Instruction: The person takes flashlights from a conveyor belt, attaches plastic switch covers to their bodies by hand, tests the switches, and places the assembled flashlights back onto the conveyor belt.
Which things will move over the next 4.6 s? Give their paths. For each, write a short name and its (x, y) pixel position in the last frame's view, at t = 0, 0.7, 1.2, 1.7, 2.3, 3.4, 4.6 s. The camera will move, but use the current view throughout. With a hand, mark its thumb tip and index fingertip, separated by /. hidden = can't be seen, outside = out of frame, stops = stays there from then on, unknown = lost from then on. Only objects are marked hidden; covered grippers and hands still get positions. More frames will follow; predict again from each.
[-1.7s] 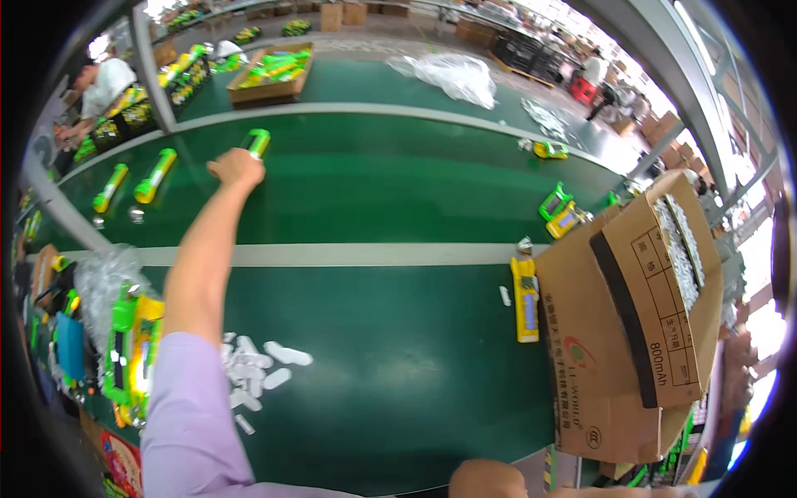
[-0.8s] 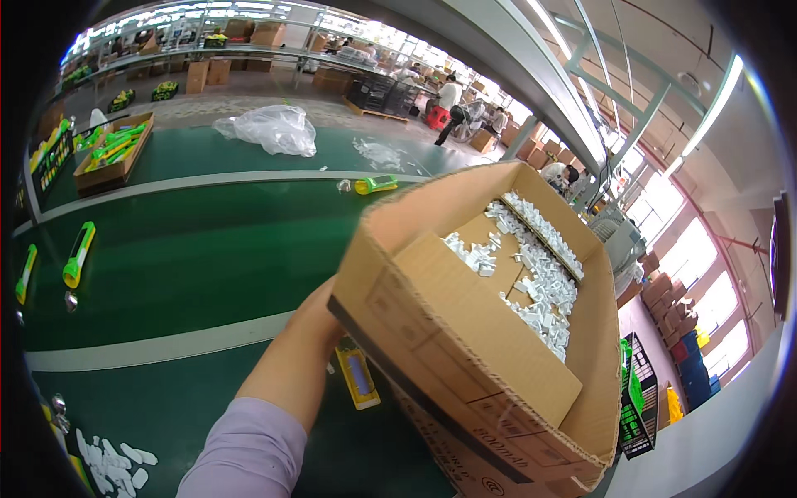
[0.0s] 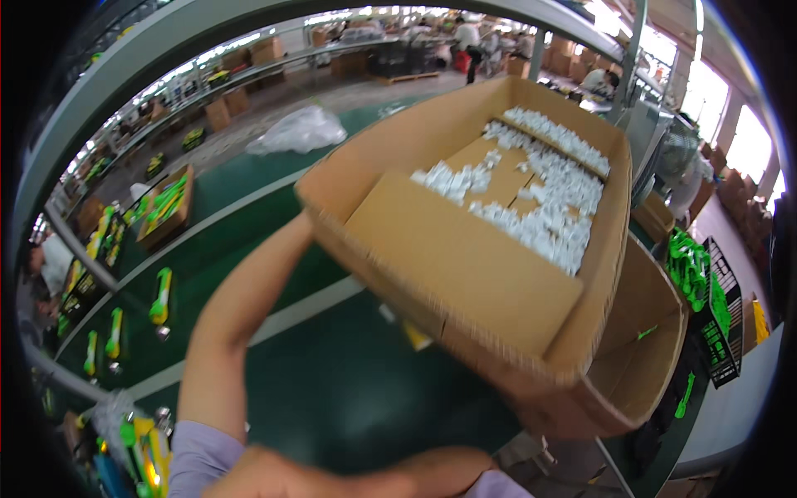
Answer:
green and yellow flashlight: (367, 321) (350, 470) (345, 485) (343, 489) outside outside outside
left hand: (355, 225)/(346, 193) outside outside outside outside outside outside

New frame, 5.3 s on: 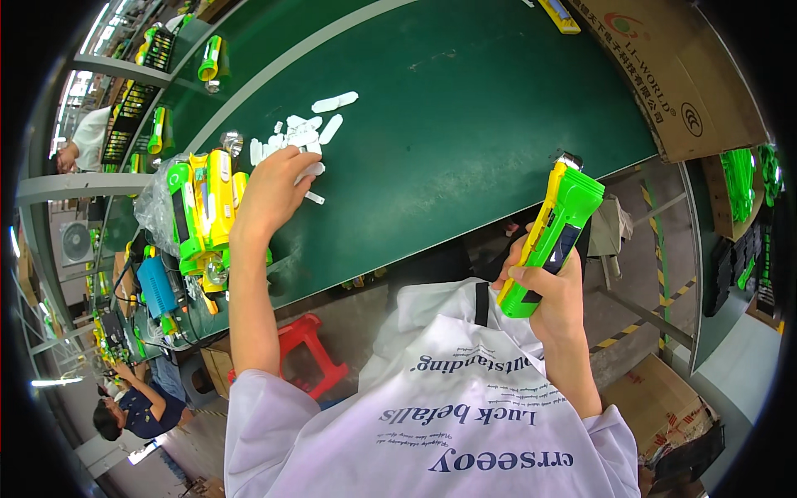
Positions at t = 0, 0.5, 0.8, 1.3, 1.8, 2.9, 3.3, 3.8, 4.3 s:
green and yellow flashlight: (550, 242) (552, 249) (552, 252) (548, 254) (550, 257) (548, 260) (555, 259) (547, 270) (533, 276)
white oval plastic cover: (311, 172) (327, 164) (444, 185) (450, 184) (429, 167) (527, 251) (544, 243) (531, 271) (519, 266)
left hand: (308, 176)/(316, 156) (321, 176)/(326, 160) (376, 169)/(374, 156) (437, 195)/(447, 179) (427, 175)/(434, 155) (519, 263)/(528, 229) (526, 271)/(535, 240) (518, 255)/(522, 237) (534, 267)/(521, 268)
right hand: (514, 272)/(528, 230) (515, 281)/(527, 236) (513, 287)/(525, 242) (511, 288)/(523, 246) (513, 290)/(525, 248) (510, 295)/(518, 249) (510, 290)/(522, 248) (504, 308)/(513, 273) (498, 306)/(509, 265)

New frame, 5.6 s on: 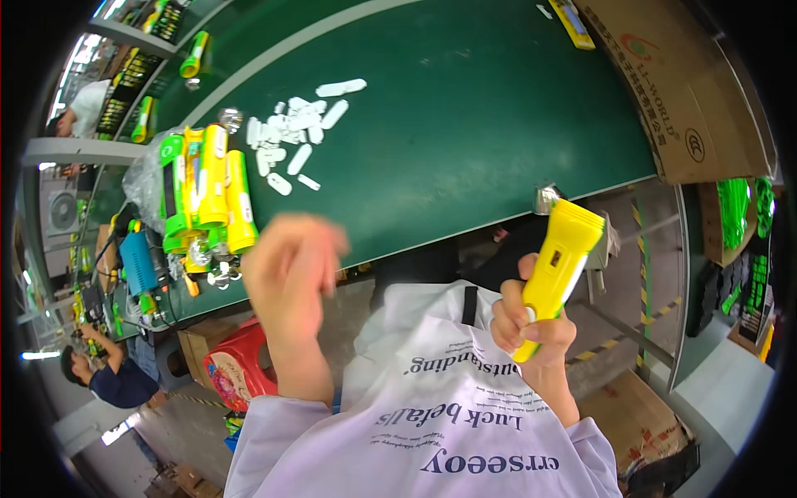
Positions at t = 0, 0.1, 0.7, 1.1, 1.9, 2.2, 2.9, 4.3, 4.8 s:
green and yellow flashlight: (557, 276) (559, 273) (559, 268) (547, 274) (540, 289) (538, 295) (540, 297) (530, 287) (524, 284)
small white switch cover: hidden hidden hidden (401, 177) (539, 280) (538, 286) (540, 294) (523, 269) (517, 262)
left hand: (312, 238)/(328, 233) (288, 198)/(286, 189) (301, 139)/(293, 140) (395, 177)/(399, 165) (528, 281)/(534, 266) (525, 284)/(531, 271) (525, 287)/(536, 278) (525, 258)/(532, 257) (521, 258)/(530, 250)
right hand: (533, 334)/(524, 262) (537, 328)/(527, 259) (546, 314)/(536, 256) (529, 331)/(521, 265) (525, 360)/(497, 303) (525, 366)/(494, 317) (525, 369)/(493, 315) (529, 349)/(497, 314) (522, 337)/(496, 302)

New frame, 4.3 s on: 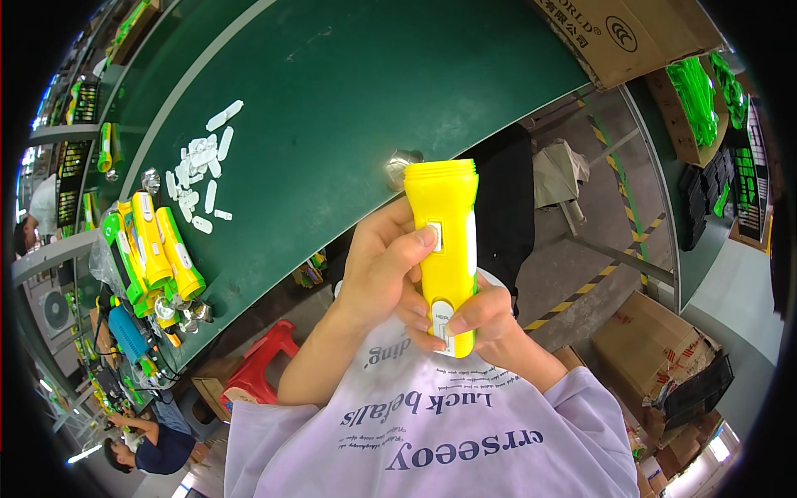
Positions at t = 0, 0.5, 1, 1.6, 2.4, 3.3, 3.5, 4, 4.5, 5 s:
green and yellow flashlight: (446, 255) (446, 251) (478, 267) (488, 271) (473, 263) (368, 255) (366, 248) (370, 283) (390, 288) (377, 247)
white oval plastic cover: hidden hidden hidden hidden hidden (355, 255) (345, 248) (342, 252) (340, 256) (337, 259)
small white switch cover: (435, 237) (433, 228) (472, 241) (483, 242) (455, 244) hidden hidden hidden hidden hidden
left hand: (426, 225)/(449, 218) (434, 223)/(449, 211) (474, 232)/(488, 235) (482, 236)/(498, 245) (446, 244)/(449, 239) (362, 252)/(326, 222) (369, 269)/(336, 239) (386, 335)/(357, 263) (404, 340)/(379, 268) (392, 290)/(341, 238)
right hand: (460, 326)/(414, 294) (454, 312)/(416, 279) (476, 316)/(441, 286) (487, 316)/(459, 280) (463, 315)/(449, 271) (527, 150)/(457, 181) (530, 170)/(446, 163) (386, 336)/(375, 189) (397, 344)/(399, 199) (397, 222)/(399, 143)

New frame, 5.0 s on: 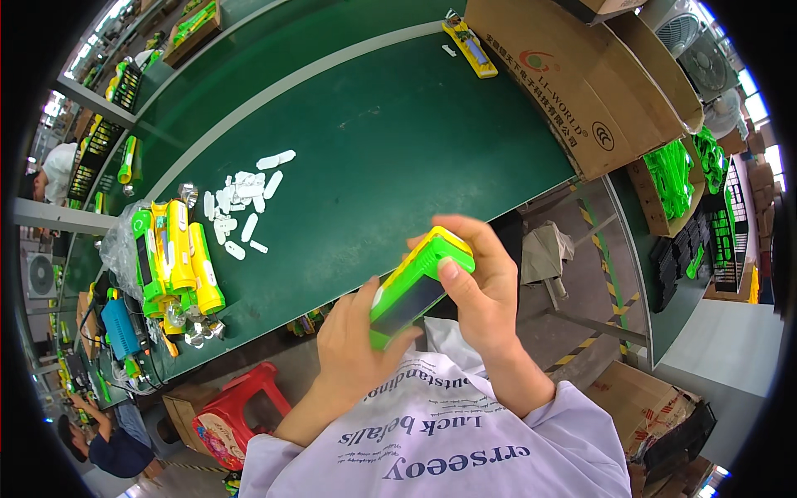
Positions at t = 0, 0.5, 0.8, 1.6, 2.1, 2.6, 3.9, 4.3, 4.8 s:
green and yellow flashlight: (415, 289) (429, 288) (412, 226) (198, 85) (184, 98) stops
green and yellow flashlight: hidden hidden outside outside outside outside (426, 272) (433, 274) (435, 276)
white oval plastic cover: (377, 296) (409, 303) (395, 230) hidden hidden hidden hidden hidden hidden
left hand: (409, 329)/(377, 283) (423, 317)/(393, 284) (409, 261)/(378, 221) (207, 76)/(193, 94) outside (350, 14)/outside (417, 330)/(395, 275) (416, 330)/(399, 275) (421, 331)/(403, 278)
right hand: (433, 272)/(437, 220) (503, 221)/(465, 242) (477, 142)/(453, 163) (486, 212)/(491, 210) (485, 206)/(488, 210) (479, 206)/(479, 206) (452, 265)/(419, 241) (457, 270)/(422, 250) (461, 272)/(423, 256)

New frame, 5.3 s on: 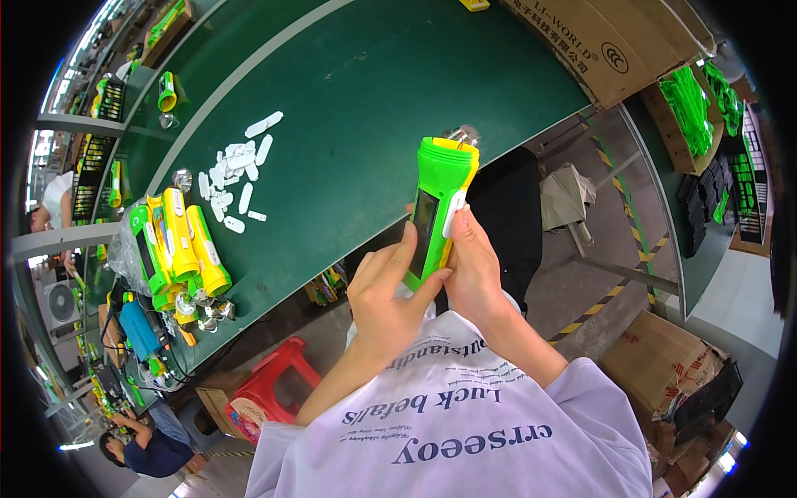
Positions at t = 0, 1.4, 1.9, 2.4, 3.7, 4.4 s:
green and yellow flashlight: (438, 214) (495, 225) (487, 231) (483, 233) (474, 240) (451, 238)
white oval plastic cover: (245, 198) (245, 198) (245, 198) (339, 203) (459, 227) (435, 237)
left hand: (436, 276)/(409, 224) (243, 199)/(243, 192) (312, 203)/(321, 183) (326, 215)/(333, 194) (451, 252)/(453, 244) (455, 238)/(443, 229)
right hand: (462, 209)/(427, 191) (470, 237)/(484, 203) (463, 251)/(472, 209) (457, 258)/(462, 216) (447, 274)/(450, 235) (430, 272)/(444, 228)

